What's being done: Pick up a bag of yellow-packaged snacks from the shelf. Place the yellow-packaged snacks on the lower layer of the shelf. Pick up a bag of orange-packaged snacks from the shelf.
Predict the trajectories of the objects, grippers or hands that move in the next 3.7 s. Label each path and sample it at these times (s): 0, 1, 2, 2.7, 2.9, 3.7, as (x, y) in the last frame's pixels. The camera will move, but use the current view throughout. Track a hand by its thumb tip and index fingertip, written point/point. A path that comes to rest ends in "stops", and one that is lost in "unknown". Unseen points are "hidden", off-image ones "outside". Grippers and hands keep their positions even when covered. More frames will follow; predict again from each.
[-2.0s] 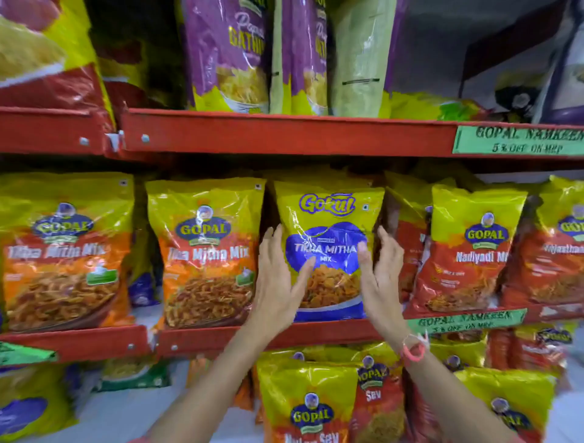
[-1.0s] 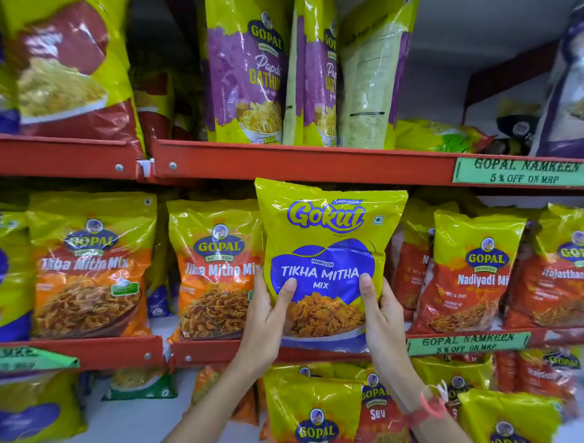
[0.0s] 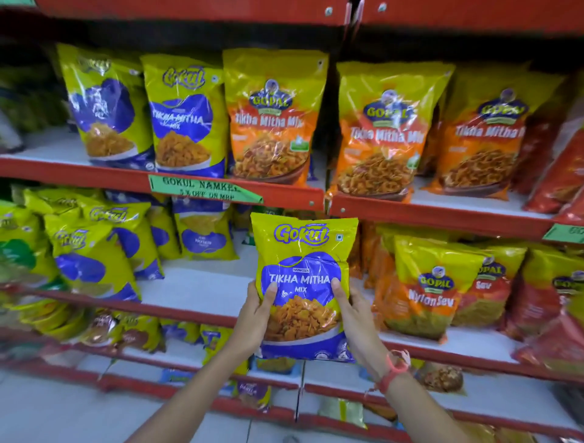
yellow and blue Gokul Tikha Mitha Mix bag: (304, 287) (299, 289) (299, 269) (299, 269) (299, 269) hidden
orange and yellow Gopal Tikha Mitha Mix bag: (271, 119) (271, 119) (274, 124) (275, 114) (285, 111) (513, 130)
left hand: (274, 285)/(277, 283) (274, 270)/(279, 284) (250, 141)/(246, 133) (238, 146)/(232, 125) (244, 145)/(239, 125) (479, 158)/(469, 140)
right hand: (331, 280)/(321, 286) (317, 277)/(320, 286) (277, 157)/(293, 139) (279, 159)/(298, 130) (287, 159)/(308, 131) (530, 172)/(539, 144)

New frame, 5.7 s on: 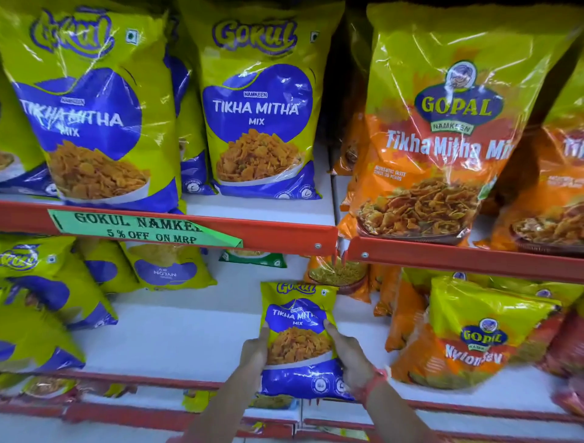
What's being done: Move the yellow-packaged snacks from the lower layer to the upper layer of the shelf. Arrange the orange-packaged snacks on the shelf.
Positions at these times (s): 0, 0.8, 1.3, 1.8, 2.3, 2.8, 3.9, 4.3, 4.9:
yellow and blue Gokul Tikha Mitha Mix bag: (300, 337) (283, 367) (266, 133) (263, 121) (253, 129) stops
orange and yellow Gopal Tikha Mitha Mix bag: (550, 169) (550, 169) (550, 169) (550, 169) (550, 169) (550, 169) (550, 169) (567, 163) outside
left hand: (266, 322)/(272, 349) (216, 365)/(238, 358) (147, 137)/(179, 123) (196, 130)/(202, 112) (180, 36)/(195, 37) outside/(153, 2) (516, 143)/(521, 112) outside/(567, 39) outside
right hand: (323, 319)/(316, 339) (330, 372)/(317, 372) (344, 163)/(323, 140) (313, 137)/(307, 122) (353, 28)/(360, 29) (366, 14)/(355, 10) outside outside outside

